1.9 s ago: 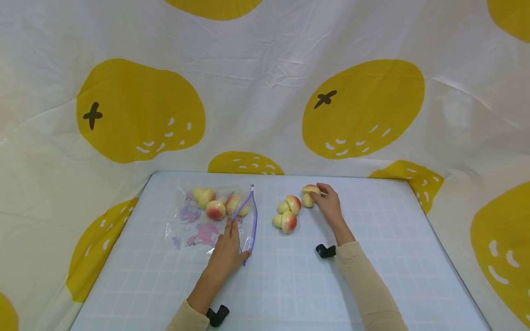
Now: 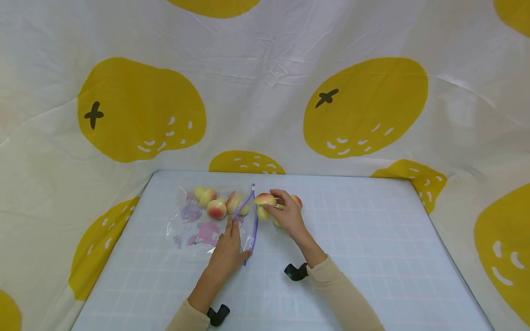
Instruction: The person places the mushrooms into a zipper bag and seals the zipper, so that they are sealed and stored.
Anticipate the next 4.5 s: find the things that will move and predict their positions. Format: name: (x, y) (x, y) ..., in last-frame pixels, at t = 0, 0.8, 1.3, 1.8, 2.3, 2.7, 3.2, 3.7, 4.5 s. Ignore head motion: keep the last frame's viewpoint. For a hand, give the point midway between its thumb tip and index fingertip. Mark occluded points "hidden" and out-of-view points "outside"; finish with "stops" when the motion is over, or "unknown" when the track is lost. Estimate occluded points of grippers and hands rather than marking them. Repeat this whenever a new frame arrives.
yellow toy mushroom with red cap: (264, 204) (251, 219) (250, 220) (248, 221) (244, 221) (239, 217) (232, 217) stops
right hand: (265, 200) (251, 213) (249, 214) (254, 222) (251, 226) (248, 220) (247, 219) (259, 218) (288, 213)

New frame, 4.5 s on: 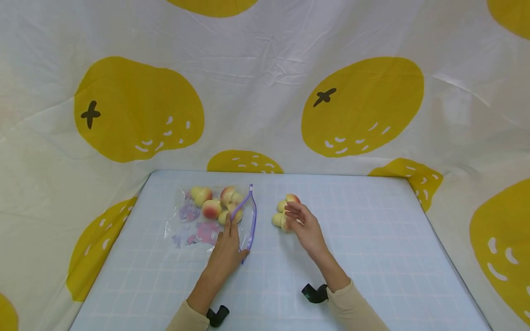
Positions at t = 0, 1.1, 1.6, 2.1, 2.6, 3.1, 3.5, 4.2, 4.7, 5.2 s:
yellow toy mushroom with red cap: (289, 203) (289, 203) (289, 203) (289, 203) (289, 203) (291, 200) (289, 195) (272, 202) (254, 208) (251, 210)
right hand: (287, 212) (296, 195) (293, 198) (293, 200) (293, 200) (295, 197) (293, 192) (274, 200) (255, 206) (252, 208)

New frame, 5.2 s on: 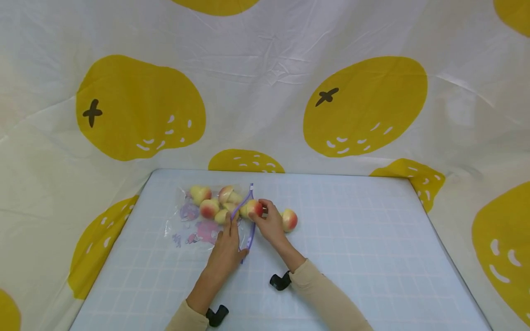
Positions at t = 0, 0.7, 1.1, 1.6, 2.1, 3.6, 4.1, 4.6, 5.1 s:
yellow toy mushroom with red cap: (252, 210) (237, 207) (229, 204) stops
right hand: (253, 208) (250, 210) (250, 212) (259, 210) (270, 208) (296, 208) (293, 213) (290, 215) (287, 214)

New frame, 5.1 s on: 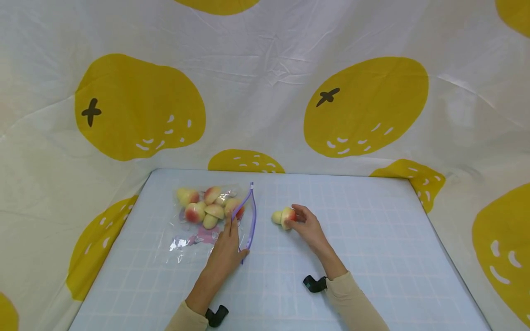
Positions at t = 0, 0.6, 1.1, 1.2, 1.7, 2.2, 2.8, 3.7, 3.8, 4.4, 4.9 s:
yellow toy mushroom with red cap: (284, 218) (258, 214) (250, 211) (249, 211) (242, 209) (234, 211) stops
left hand: (239, 234) (239, 234) (240, 235) (240, 235) (241, 237) (242, 236) (241, 235) (243, 234) (243, 234) (236, 223) (233, 195)
right hand: (288, 215) (262, 212) (252, 209) (251, 209) (250, 209) (250, 213) (249, 214) (268, 212) (270, 211) (275, 208) (273, 204)

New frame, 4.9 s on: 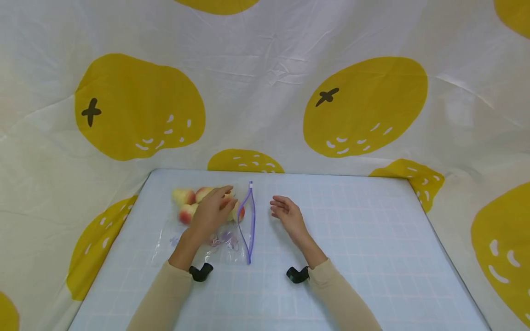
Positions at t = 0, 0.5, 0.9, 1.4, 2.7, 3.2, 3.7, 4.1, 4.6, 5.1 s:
left hand: (233, 195) (239, 178) (247, 178) stops
right hand: (272, 204) (267, 196) (261, 190) (258, 188) (248, 188) (249, 191) (248, 197) (247, 203) (246, 214) (245, 225)

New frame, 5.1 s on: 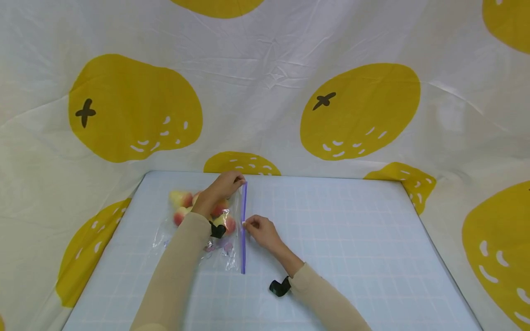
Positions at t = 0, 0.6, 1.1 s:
right hand: (242, 227) (242, 238) (242, 248)

